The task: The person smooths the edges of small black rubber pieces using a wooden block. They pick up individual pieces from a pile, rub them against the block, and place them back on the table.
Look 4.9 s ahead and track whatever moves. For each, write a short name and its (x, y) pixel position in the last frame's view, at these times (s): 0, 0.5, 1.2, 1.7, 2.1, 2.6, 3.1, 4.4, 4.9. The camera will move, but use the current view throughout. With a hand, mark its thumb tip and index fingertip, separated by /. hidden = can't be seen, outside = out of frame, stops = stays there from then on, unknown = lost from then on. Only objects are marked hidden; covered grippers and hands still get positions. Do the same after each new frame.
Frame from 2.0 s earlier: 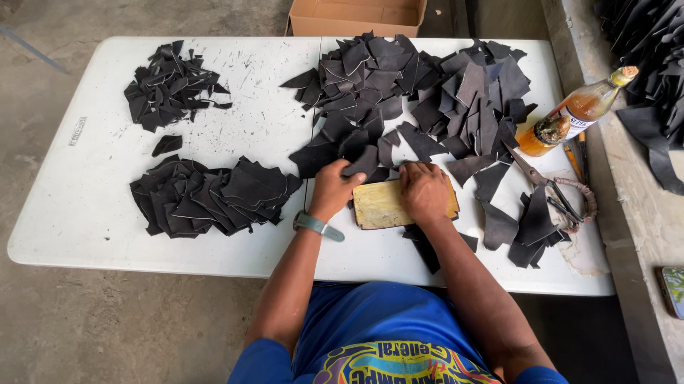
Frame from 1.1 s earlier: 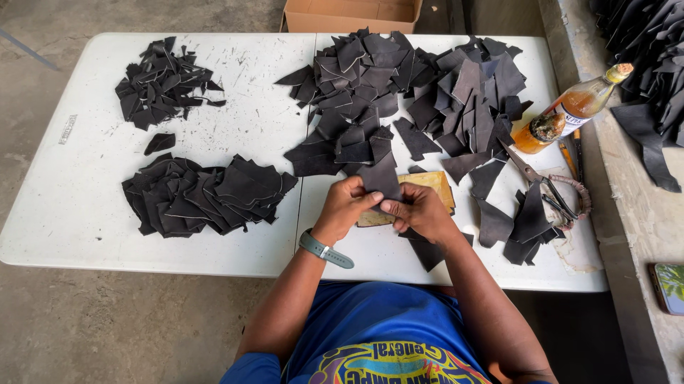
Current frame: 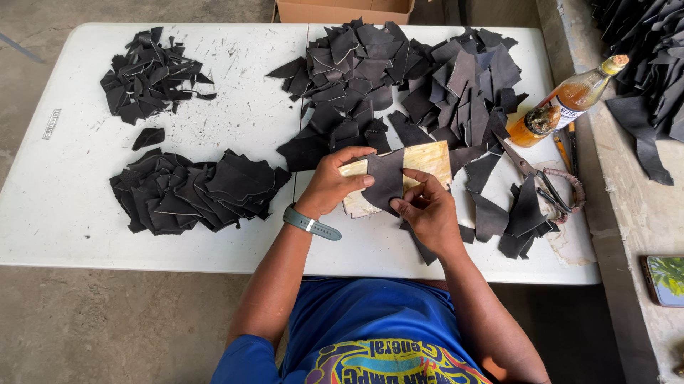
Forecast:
yellowish wooden block: (395, 179) (391, 181) (398, 182) (358, 149) (311, 147) (313, 140) (347, 153) (320, 151) (336, 161)
wide jagged black rubber piece: (384, 180) (381, 179) (390, 178) (345, 144) (299, 145) (303, 138) (336, 154) (304, 152) (324, 160)
left hand: (373, 181)/(376, 153) (369, 175)/(373, 155) (370, 197)/(374, 171) (344, 167)/(336, 148) (304, 166)/(291, 154) (315, 159)/(299, 152) (345, 176)/(334, 167) (308, 171)/(307, 166) (328, 175)/(319, 163)
right hand: (393, 204)/(404, 174) (389, 201)/(398, 171) (397, 189)/(406, 145) (441, 149)/(459, 121) (463, 190)/(469, 175) (449, 191)/(452, 177) (383, 173)/(391, 149) (351, 227)/(333, 213) (359, 210)/(354, 208)

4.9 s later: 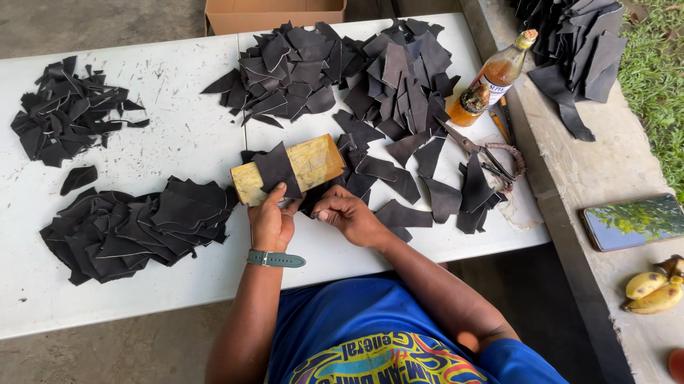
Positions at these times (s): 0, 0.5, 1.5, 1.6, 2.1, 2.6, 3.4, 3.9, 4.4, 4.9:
yellowish wooden block: (289, 170) (280, 167) (296, 166) (304, 167) (313, 168) (332, 168) stops
wide jagged black rubber piece: (277, 170) (268, 166) (282, 165) (289, 165) (299, 166) (318, 164) (321, 169) (315, 166) (317, 169) (323, 169)
triangular black rubber piece: (476, 186) (476, 186) (469, 190) (465, 191) (469, 193) (341, 185) (343, 177) (343, 171) (340, 177) (344, 179)
left hand: (283, 185)/(272, 173) (277, 184)/(262, 170) (289, 187)/(277, 174) (296, 187)/(286, 175) (305, 186)/(298, 177) (319, 188)/(312, 174) (320, 188)/(312, 171) (316, 186)/(305, 171) (318, 188)/(306, 172) (323, 187)/(313, 169)
right hand: (318, 215)/(313, 214) (330, 213)/(331, 203) (463, 205)/(479, 183) (462, 203)/(474, 186) (468, 176)/(464, 173) (359, 192)/(356, 166) (355, 192)/(348, 149) (346, 218)/(350, 173) (344, 212)/(350, 171) (347, 173)/(351, 144)

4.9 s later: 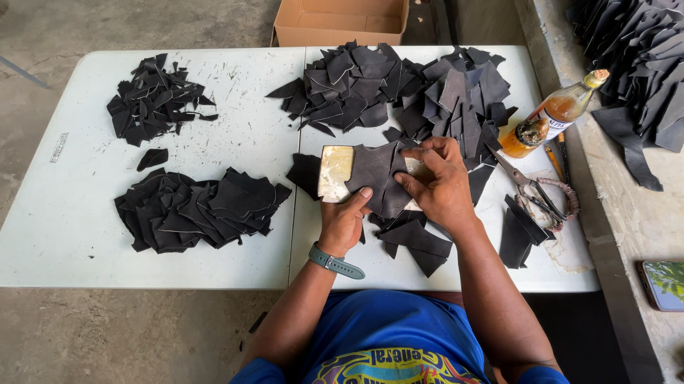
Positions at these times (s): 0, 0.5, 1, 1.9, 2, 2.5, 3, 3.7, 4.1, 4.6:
wide jagged black rubber piece: (371, 174) (363, 164) (373, 173) (362, 164) (363, 163) (369, 166) (365, 168) (361, 172) stops
left hand: (368, 191)/(360, 174) (363, 184)/(354, 170) (374, 192)/(364, 179) (364, 183)/(355, 171) (365, 182)/(356, 170) (354, 180)/(360, 175) (367, 189)/(366, 182) (333, 182)/(356, 171) (330, 186)/(360, 170) (332, 188)/(369, 175)
right hand: (396, 180)/(404, 153) (436, 194)/(449, 168) (459, 181)/(444, 123) (456, 185)/(451, 182) (432, 202)/(425, 206) (395, 203)/(390, 211) (393, 204)/(390, 213) (400, 200)/(398, 213) stops

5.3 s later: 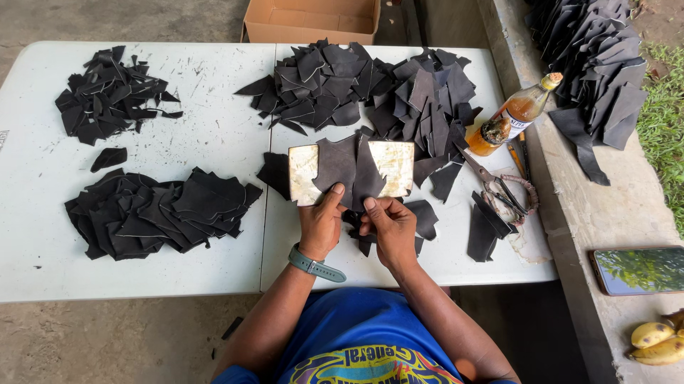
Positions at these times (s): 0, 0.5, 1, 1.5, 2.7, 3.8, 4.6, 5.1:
yellowish wooden block: (351, 171) (359, 174) (332, 166) (342, 167) (338, 173) (339, 171) (344, 167) (348, 166)
wide jagged black rubber piece: (336, 167) (342, 171) (317, 162) (326, 163) (325, 167) (325, 167) (330, 163) (335, 160)
triangular black rubber piece: (368, 175) (371, 179) (397, 204) (407, 221) (407, 221) (407, 221) hidden hidden
long narrow black rubber piece: hidden hidden hidden hidden hidden (454, 158) (391, 168) (368, 170)
tapered black rubber piece: (482, 235) (482, 235) (482, 235) hidden (443, 200) (442, 210) stops
left hand: (338, 188)/(334, 176) (343, 189)/(341, 179) (320, 178)/(315, 163) (326, 184)/(322, 169) (325, 186)/(319, 169) (325, 184)/(319, 167) (332, 181)/(327, 168) (339, 179)/(336, 169)
right hand: (371, 201)/(368, 209) (377, 194)/(379, 199) (407, 208)/(423, 223) (449, 209)/(461, 196) (462, 195)/(460, 189) (444, 186)/(456, 173) (393, 185)/(400, 164) (373, 186)/(376, 161)

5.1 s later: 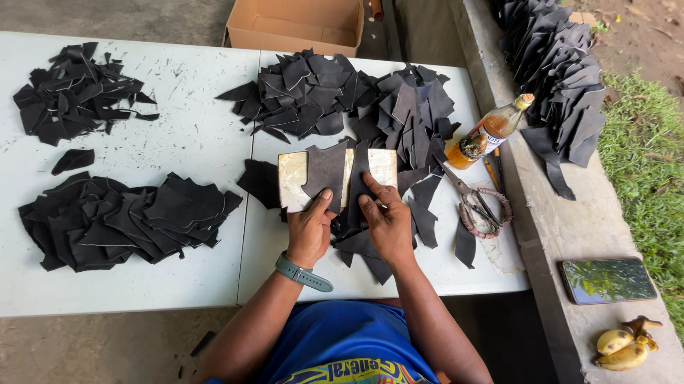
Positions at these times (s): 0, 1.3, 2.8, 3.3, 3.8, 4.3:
right hand: (362, 199)/(366, 175) (362, 213)/(366, 175) (382, 216)/(393, 199) (359, 216)/(366, 208) (350, 240)/(354, 200) (349, 241)/(349, 198)

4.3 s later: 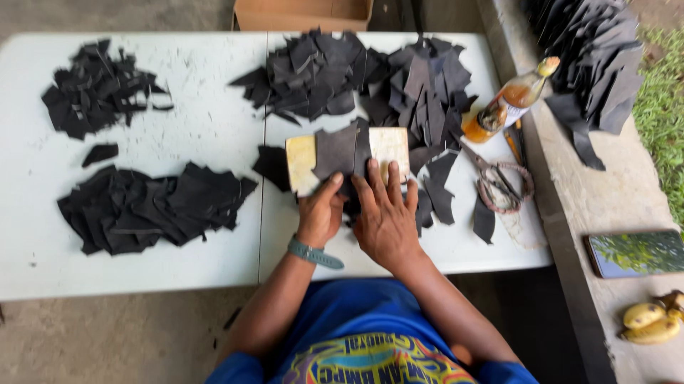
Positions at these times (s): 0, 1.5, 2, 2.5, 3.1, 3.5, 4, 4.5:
yellowish wooden block: (347, 160) (354, 156) (357, 157) (356, 158) (354, 164) (353, 164) (315, 158) (267, 145)
wide jagged black rubber piece: (336, 154) (344, 154) (348, 154) (345, 155) (344, 159) (346, 159) (302, 155) (254, 143)
long narrow black rubber piece: (361, 155) (371, 166) (371, 169) (370, 170) (367, 174) (368, 179) (448, 193) hidden
left hand: (338, 176)/(332, 164) (343, 174)/(338, 161) (345, 172)/(341, 165) (344, 172)/(339, 160) (342, 173)/(334, 162) (343, 175)/(338, 168) (305, 166)/(296, 153) (260, 159)/(237, 144)
right hand: (361, 222)/(359, 178) (381, 187)/(377, 145) (381, 186)/(377, 145) (379, 191)/(381, 135) (374, 192)/(384, 133) (372, 172)/(384, 130) (442, 197)/(448, 193) (448, 190)/(456, 175)

